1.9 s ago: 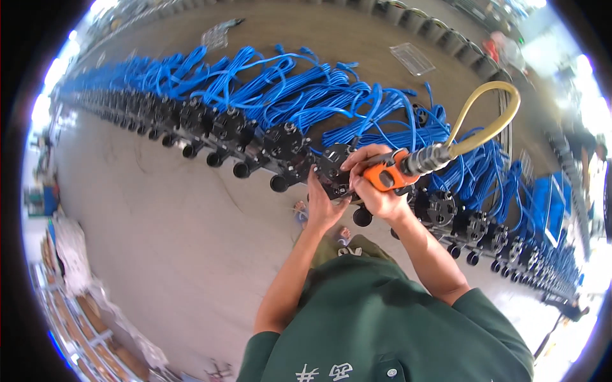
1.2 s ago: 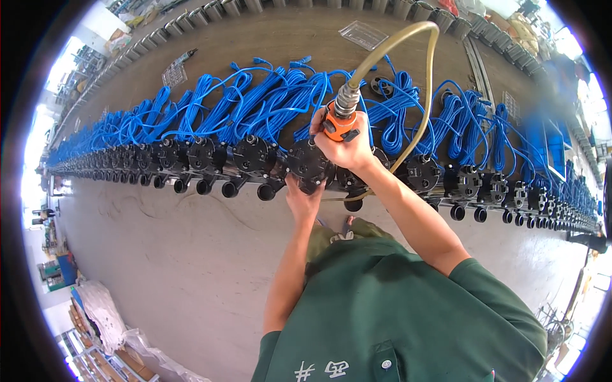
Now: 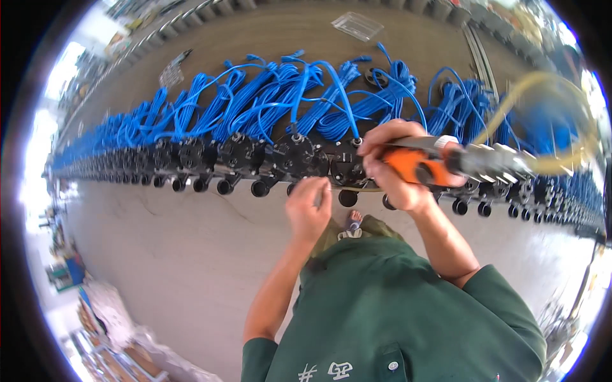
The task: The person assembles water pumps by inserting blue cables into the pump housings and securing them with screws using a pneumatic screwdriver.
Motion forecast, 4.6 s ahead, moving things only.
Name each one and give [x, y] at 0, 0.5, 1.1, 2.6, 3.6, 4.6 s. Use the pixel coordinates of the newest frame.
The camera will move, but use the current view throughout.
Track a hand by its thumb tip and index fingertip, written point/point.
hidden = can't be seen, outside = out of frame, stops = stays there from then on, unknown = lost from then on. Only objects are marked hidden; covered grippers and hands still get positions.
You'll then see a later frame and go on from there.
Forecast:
orange pneumatic screwdriver with yellow air hose: [424, 162] [494, 191] [432, 139] [422, 134] [418, 135] [363, 138]
left hand: [327, 184]/[325, 180] [362, 137]/[367, 135] [356, 163]/[359, 164] [366, 164]/[367, 165] [336, 166]/[340, 164] [343, 143]/[341, 142]
right hand: [372, 161]/[373, 140] [450, 164]/[465, 155] [395, 124]/[416, 118] [395, 126]/[413, 119] [393, 126]/[409, 114] [336, 129]/[338, 119]

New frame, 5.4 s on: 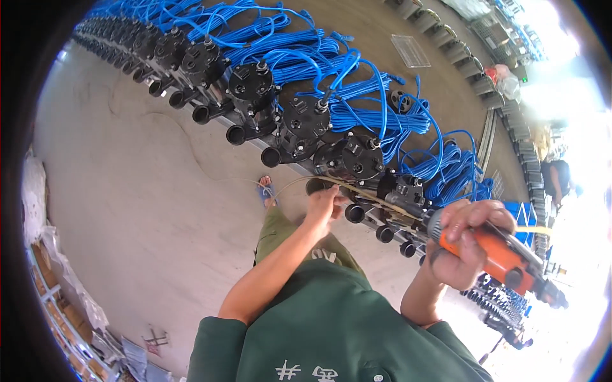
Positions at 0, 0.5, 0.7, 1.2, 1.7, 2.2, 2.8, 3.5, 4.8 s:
orange pneumatic screwdriver with yellow air hose: [495, 256] [441, 221] [436, 213] [426, 194] [417, 188] [386, 159] [400, 120] [426, 146] [422, 187]
left hand: [339, 189]/[342, 194] [345, 184]/[352, 183] [347, 184]/[353, 183] [343, 184]/[350, 185] [327, 198]/[310, 192] [350, 185]/[324, 147] [351, 192]/[340, 147] [335, 185]/[321, 170] [350, 192]/[350, 190]
right hand: [467, 241]/[500, 212] [410, 206]/[429, 188] [404, 201]/[421, 178] [393, 182]/[407, 168] [386, 178]/[394, 164] [348, 154]/[353, 138] [368, 113]/[373, 100] [406, 136]/[413, 130] [405, 189]/[407, 178]

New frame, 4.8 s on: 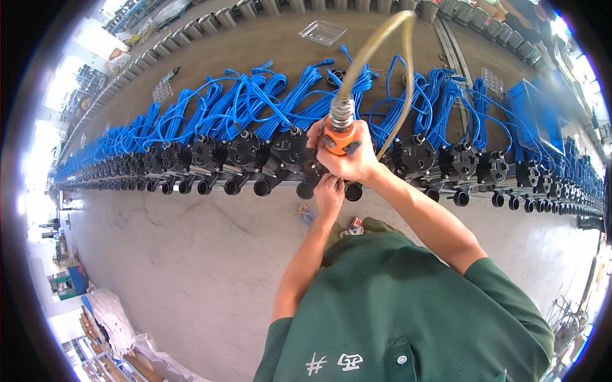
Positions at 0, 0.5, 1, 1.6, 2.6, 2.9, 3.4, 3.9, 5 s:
orange pneumatic screwdriver with yellow air hose: [338, 137] [359, 153] [375, 163] [379, 162] [367, 170] [381, 157] [406, 149] [423, 97] [376, 95]
left hand: [340, 178]/[339, 176] [343, 184]/[341, 183] [347, 187]/[346, 181] [344, 182]/[346, 178] [345, 183]/[345, 180] [334, 173]/[334, 169] [337, 142]/[341, 139] [360, 157]/[365, 160] [338, 164]/[342, 162]
right hand: [324, 149]/[317, 140] [336, 158]/[329, 147] [343, 166]/[343, 149] [348, 166]/[343, 149] [342, 168]/[334, 154] [351, 162]/[346, 148] [376, 136]/[377, 112] [394, 114]/[411, 93] [353, 111]/[364, 90]

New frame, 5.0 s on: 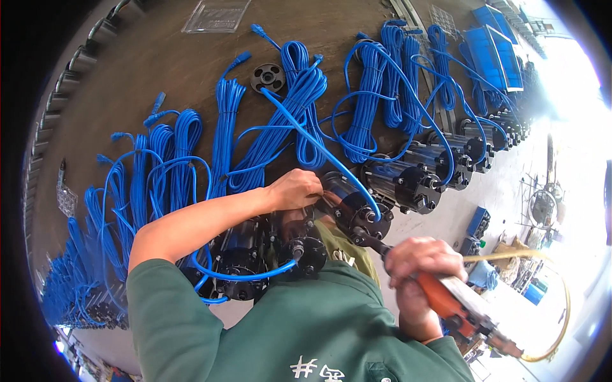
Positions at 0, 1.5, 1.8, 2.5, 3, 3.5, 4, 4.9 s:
orange pneumatic screwdriver with yellow air hose: [449, 302] [396, 259] [379, 249] [445, 242] [422, 217] [390, 235] [391, 237] [361, 220]
left hand: [315, 201]/[317, 195] [334, 215]/[328, 215] [343, 207]/[348, 206] [347, 183]/[347, 176] [346, 200]/[337, 204] [336, 202]/[328, 208] [357, 196]/[306, 209] [356, 185]/[314, 188]
right hand: [403, 280]/[418, 258] [363, 267]/[352, 271] [350, 257]/[337, 258] [415, 240]/[410, 234] [391, 225]/[384, 223] [359, 252]/[345, 254] [357, 249]/[335, 245] [326, 226]/[319, 224]

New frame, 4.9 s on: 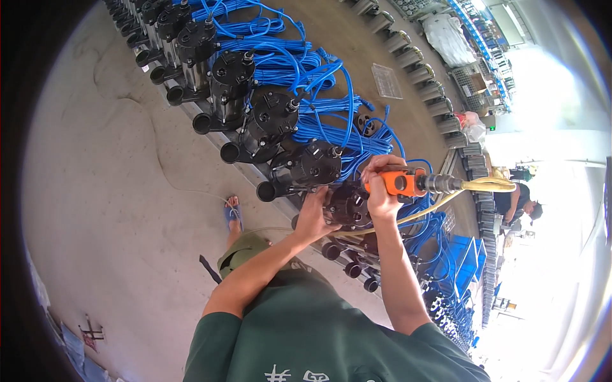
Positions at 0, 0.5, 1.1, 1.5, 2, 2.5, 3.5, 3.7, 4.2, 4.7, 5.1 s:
orange pneumatic screwdriver with yellow air hose: [398, 181] [437, 215] [410, 197] [403, 188] [409, 237] [407, 240] [454, 298] [467, 308] [462, 298] [463, 272] [443, 264]
left hand: [338, 221]/[326, 186] [330, 221]/[306, 181] [322, 236]/[321, 227] [328, 231]/[327, 229] [330, 232]/[329, 231] [333, 231]/[331, 230] [400, 227]/[391, 221] [392, 197]/[387, 188] [362, 228]/[369, 232] [368, 234]/[370, 229] [367, 237]/[368, 231]
right hand: [370, 171]/[378, 161] [416, 202]/[425, 194] [398, 196]/[401, 191] [390, 188]/[394, 183] [391, 235]/[393, 227] [390, 235]/[398, 228] [448, 285]/[452, 274] [464, 294]/[463, 287] [445, 282]/[454, 279] [447, 254]/[453, 253] [430, 244]/[434, 241]

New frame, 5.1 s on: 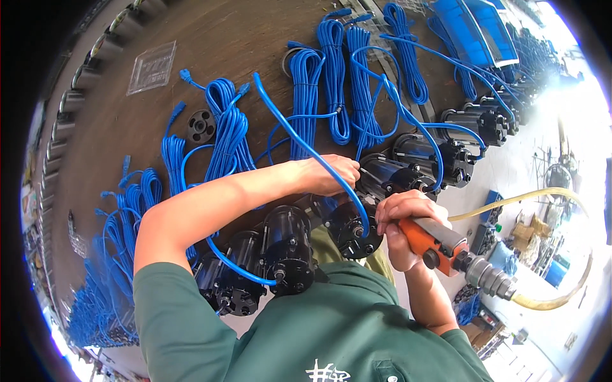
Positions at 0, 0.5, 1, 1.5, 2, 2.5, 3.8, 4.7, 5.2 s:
orange pneumatic screwdriver with yellow air hose: [430, 244] [448, 277] [381, 291] [376, 229] [353, 232] [358, 217] [352, 246] [481, 321] [458, 285]
left hand: [343, 194]/[336, 189] [316, 209]/[310, 207] [317, 202]/[314, 200] [279, 180]/[279, 178] [325, 243]/[316, 227] [304, 204]/[308, 188] [317, 212]/[318, 206] [345, 193]/[348, 188] [348, 188]/[351, 183]
right hand: [385, 226]/[390, 209] [402, 252]/[411, 233] [337, 262]/[334, 255] [329, 236]/[322, 230] [317, 236]/[307, 235] [326, 219]/[308, 217] [326, 249]/[313, 243] [459, 313]/[462, 311] [429, 278]/[427, 270]

